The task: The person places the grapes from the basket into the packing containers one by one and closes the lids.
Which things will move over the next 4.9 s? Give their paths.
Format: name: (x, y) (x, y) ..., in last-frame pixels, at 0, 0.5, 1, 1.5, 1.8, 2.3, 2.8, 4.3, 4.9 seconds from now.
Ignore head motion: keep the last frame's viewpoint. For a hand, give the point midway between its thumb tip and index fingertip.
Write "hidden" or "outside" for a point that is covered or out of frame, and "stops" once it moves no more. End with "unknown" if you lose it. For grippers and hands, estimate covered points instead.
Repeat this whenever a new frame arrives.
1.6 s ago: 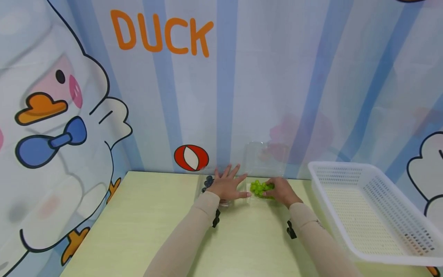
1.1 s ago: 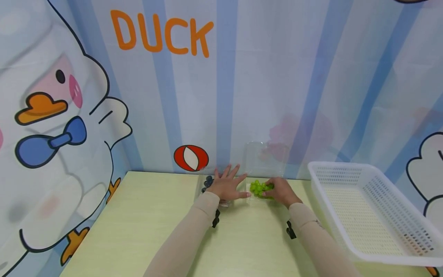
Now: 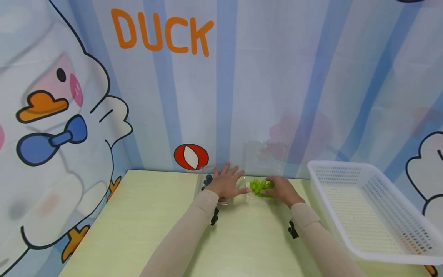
clear plastic clamshell container with sticker: (265, 173) (265, 173) (265, 173) (266, 175) (266, 177) (266, 180) (266, 183) (267, 188) (266, 189)
left hand: (245, 176) (242, 158) (242, 151) (243, 151) (244, 153) (245, 158) (245, 165) (245, 179) (244, 182)
right hand: (260, 182) (269, 177) (282, 180) (283, 186) (284, 187) (284, 188) (284, 189) (288, 189) (285, 191)

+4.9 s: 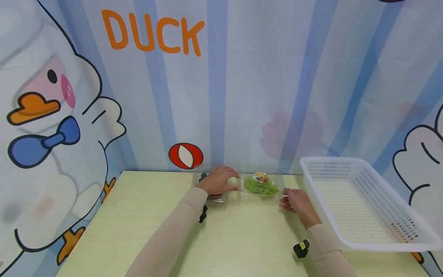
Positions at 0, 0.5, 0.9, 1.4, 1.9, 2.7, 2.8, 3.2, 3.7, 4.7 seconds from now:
right hand: (278, 188) (277, 190) (276, 190) (276, 190) (276, 190) (272, 189) (272, 188) (267, 188) (254, 189) (238, 187)

